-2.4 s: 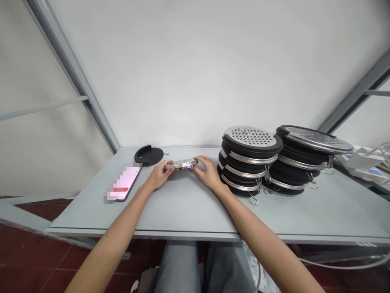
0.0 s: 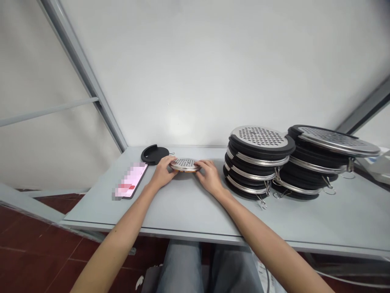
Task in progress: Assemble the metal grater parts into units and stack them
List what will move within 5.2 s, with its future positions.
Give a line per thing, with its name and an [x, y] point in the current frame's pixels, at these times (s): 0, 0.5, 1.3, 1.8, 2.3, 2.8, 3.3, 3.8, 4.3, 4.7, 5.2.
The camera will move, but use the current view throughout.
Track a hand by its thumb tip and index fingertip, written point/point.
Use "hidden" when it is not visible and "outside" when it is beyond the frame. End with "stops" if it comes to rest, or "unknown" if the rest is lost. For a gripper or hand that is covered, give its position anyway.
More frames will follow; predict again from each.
left hand: [178, 169]/[178, 160] [180, 169]/[183, 162] [183, 170]/[185, 162] [172, 159]/[174, 155] [178, 166]/[180, 163] [183, 170]/[185, 161] [183, 171]/[183, 160] [180, 166]/[181, 160] [182, 169]/[183, 159] [178, 166]/[180, 160] [184, 171]/[189, 165]
right hand: [198, 171]/[193, 163] [198, 170]/[194, 163] [197, 169]/[195, 163] [199, 166]/[198, 157] [203, 165]/[201, 157] [198, 169]/[193, 165] [201, 167]/[196, 161] [198, 167]/[198, 158] [198, 169]/[195, 164] [196, 168]/[197, 158] [197, 171]/[195, 164]

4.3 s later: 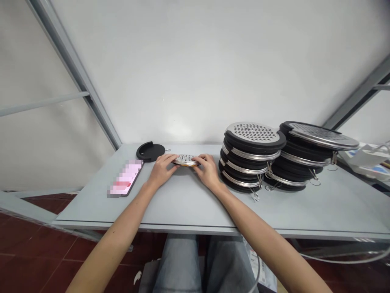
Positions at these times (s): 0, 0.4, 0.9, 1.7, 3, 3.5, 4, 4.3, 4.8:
round perforated metal grater disc: [185, 160] [185, 161] [189, 162] [184, 159] [194, 159] [196, 157] [188, 158] stops
round black plastic grater base: [151, 151] [151, 151] [151, 151] [151, 151] [163, 156] [164, 157] [176, 162] [175, 160] [174, 159]
left hand: [178, 165]/[179, 156] [174, 162]/[176, 156] [181, 167]/[186, 162] [173, 163]/[172, 153] [177, 166]/[178, 164] [168, 163]/[164, 160] [171, 159]/[171, 150] [174, 161]/[175, 157] [174, 162]/[175, 158]
right hand: [194, 165]/[191, 160] [192, 164]/[193, 154] [193, 167]/[192, 160] [197, 163]/[193, 159] [189, 173]/[192, 165] [191, 168]/[192, 164] [188, 167]/[186, 163] [185, 173]/[184, 168] [188, 169]/[187, 163]

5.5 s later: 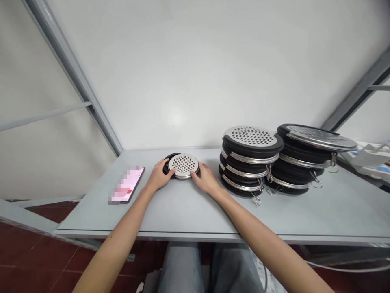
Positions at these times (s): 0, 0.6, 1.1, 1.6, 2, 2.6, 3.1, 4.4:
round black plastic grater base: [174, 165] [176, 168] [179, 174] stops
left hand: [174, 168]/[169, 159] [172, 168]/[171, 162] [173, 168]/[176, 164] [171, 167]/[175, 162] [172, 166]/[170, 160] [177, 185]/[171, 159] [178, 186]/[174, 159] [176, 174]/[173, 161]
right hand: [192, 171]/[194, 165] [191, 172]/[196, 166] [193, 171]/[197, 167] [188, 176]/[190, 165] [190, 171]/[192, 162] [189, 184]/[192, 160] [188, 184]/[193, 159] [185, 185]/[189, 161]

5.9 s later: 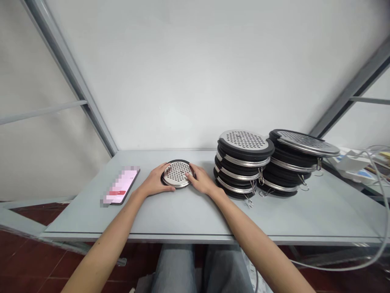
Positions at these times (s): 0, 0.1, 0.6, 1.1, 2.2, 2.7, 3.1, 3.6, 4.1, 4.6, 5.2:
left hand: [175, 190]/[172, 164] [176, 189]/[172, 163] [174, 179]/[171, 163] [175, 182]/[170, 164] [163, 165]/[165, 160] [173, 176]/[170, 162] [175, 185]/[168, 160] [174, 191]/[169, 160] [176, 195]/[173, 162] [174, 189]/[168, 161] [176, 183]/[168, 161]
right hand: [186, 173]/[187, 164] [186, 173]/[187, 164] [185, 174]/[189, 162] [179, 185]/[182, 166] [182, 178]/[178, 170] [181, 179]/[177, 168] [178, 185]/[172, 176] [178, 195]/[184, 164] [179, 197]/[183, 164] [180, 193]/[182, 166] [178, 186]/[176, 175]

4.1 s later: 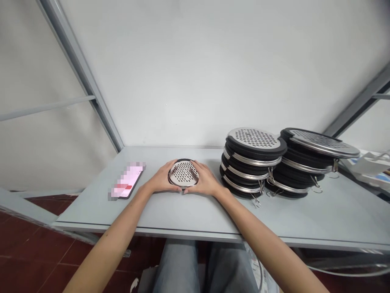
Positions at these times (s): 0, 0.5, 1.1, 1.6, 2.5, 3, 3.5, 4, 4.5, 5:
round perforated metal grater disc: [183, 173] [182, 172] [183, 168] [183, 167] [179, 168] [242, 122] [267, 131] [256, 131] stops
round black plastic grater base: [183, 174] [182, 173] [182, 169] [182, 168] [178, 168] [236, 123] [263, 133] [254, 134] stops
left hand: [181, 192]/[179, 159] [179, 186]/[173, 158] [181, 180]/[173, 158] [181, 176]/[172, 157] [156, 156]/[162, 156] [158, 158]/[163, 160] [164, 161]/[167, 163] [163, 160]/[167, 160] [163, 161]/[167, 162] [164, 161]/[168, 164]
right hand: [184, 194]/[188, 161] [185, 190]/[187, 164] [183, 183]/[181, 172] [184, 179]/[182, 171] [187, 178]/[179, 172] [262, 141]/[256, 120] [290, 142]/[275, 132] [271, 141]/[260, 132] [267, 150]/[261, 135] [265, 149]/[261, 134]

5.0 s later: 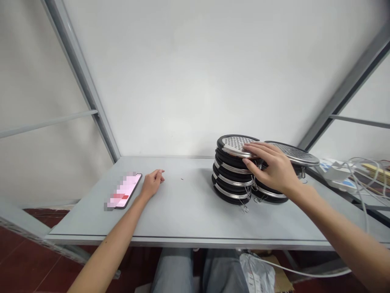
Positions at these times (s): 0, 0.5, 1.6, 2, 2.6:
left hand: [161, 171]/[164, 173] [160, 174]/[165, 172] outside outside outside
right hand: [246, 160]/[242, 147] [196, 212]/[190, 196] [195, 212]/[191, 203] [195, 212]/[191, 203] [190, 256]/[179, 247]

